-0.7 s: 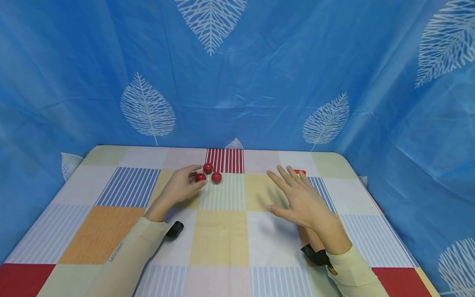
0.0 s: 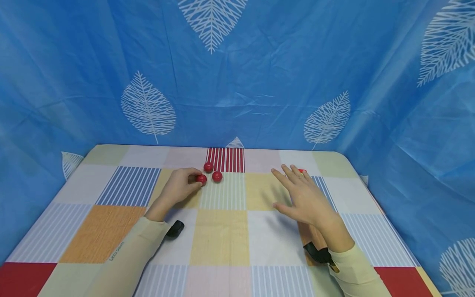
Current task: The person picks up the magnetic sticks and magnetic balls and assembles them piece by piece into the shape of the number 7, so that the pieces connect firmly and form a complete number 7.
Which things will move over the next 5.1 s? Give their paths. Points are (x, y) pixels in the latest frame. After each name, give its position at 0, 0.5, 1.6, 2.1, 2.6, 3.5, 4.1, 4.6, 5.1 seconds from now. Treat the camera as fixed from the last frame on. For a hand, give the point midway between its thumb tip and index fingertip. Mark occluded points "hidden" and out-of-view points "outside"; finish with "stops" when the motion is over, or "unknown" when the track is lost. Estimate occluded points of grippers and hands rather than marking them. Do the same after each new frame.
red magnetic ball: (201, 179) (202, 180) (204, 198) (207, 208) stops
blue magnetic stick: hidden hidden (297, 179) (296, 179) (298, 187) (287, 196) (273, 202) (261, 204) (251, 204)
left hand: (203, 179) (203, 181) (206, 201) (209, 210) stops
right hand: (275, 188) (281, 186) (300, 184) (298, 184) (300, 188) (287, 198) (273, 204) (261, 206) (251, 205)

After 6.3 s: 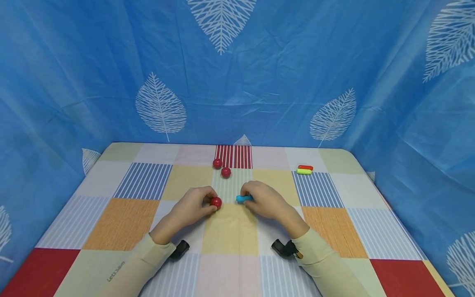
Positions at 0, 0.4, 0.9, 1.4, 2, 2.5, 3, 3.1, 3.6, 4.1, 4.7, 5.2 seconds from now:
blue magnetic stick: (244, 198) (240, 199) (235, 200) (233, 201) (229, 202) stops
right hand: (245, 201) (240, 201) (234, 203) (233, 204) (230, 205) (230, 204) (235, 192) (236, 191) (231, 177) stops

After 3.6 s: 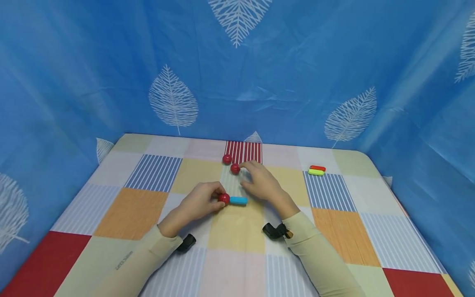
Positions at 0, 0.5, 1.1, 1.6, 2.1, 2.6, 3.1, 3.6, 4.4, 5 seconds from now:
red magnetic ball: (235, 168) (235, 169) (238, 174) (240, 178) (245, 183) (249, 190) (254, 194) (259, 198) (258, 200) (254, 202)
right hand: (241, 174) (237, 174) (238, 177) (239, 177) (245, 184) (249, 191) (254, 195) (259, 201) (259, 202) (254, 204)

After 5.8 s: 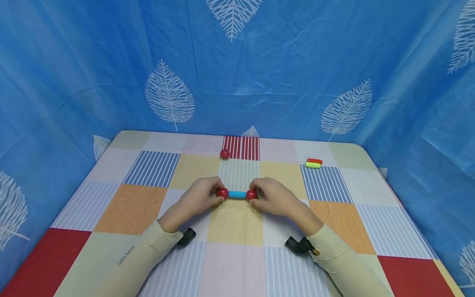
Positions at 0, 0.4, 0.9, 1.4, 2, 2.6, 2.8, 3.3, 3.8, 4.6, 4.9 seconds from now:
yellow-green magnetic stick: (312, 165) (312, 165) (312, 165) (309, 165) (310, 168) (309, 174) (307, 176) (304, 179) (301, 183) (294, 187) (289, 189)
right hand: (252, 197) (264, 184) (291, 167) (309, 163) (312, 168) (309, 174) (308, 177) (304, 181) (301, 185) (296, 190) (290, 191)

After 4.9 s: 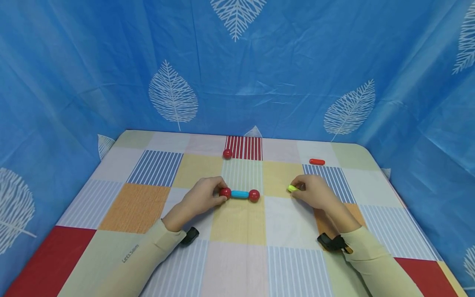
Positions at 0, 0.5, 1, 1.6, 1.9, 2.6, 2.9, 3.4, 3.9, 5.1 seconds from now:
yellow-green magnetic stick: (292, 189) (283, 193) (278, 197) (272, 206) (268, 208) (257, 211) (253, 211) (250, 209) stops
right hand: (293, 191) (284, 195) (278, 199) (273, 205) (269, 208) (258, 211) (255, 211) (253, 210) (254, 209) (271, 192)

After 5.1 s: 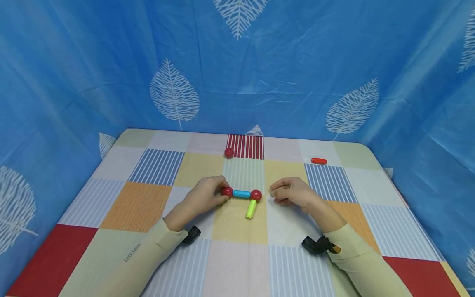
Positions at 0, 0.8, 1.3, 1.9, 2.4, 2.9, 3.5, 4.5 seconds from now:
red magnetic stick: (319, 161) (319, 161) (319, 161) (318, 160) (316, 161) (306, 167) (290, 176) (257, 207)
right hand: (273, 192) (282, 168) (306, 159) (320, 159) (318, 162) (307, 168) (290, 176) (256, 210)

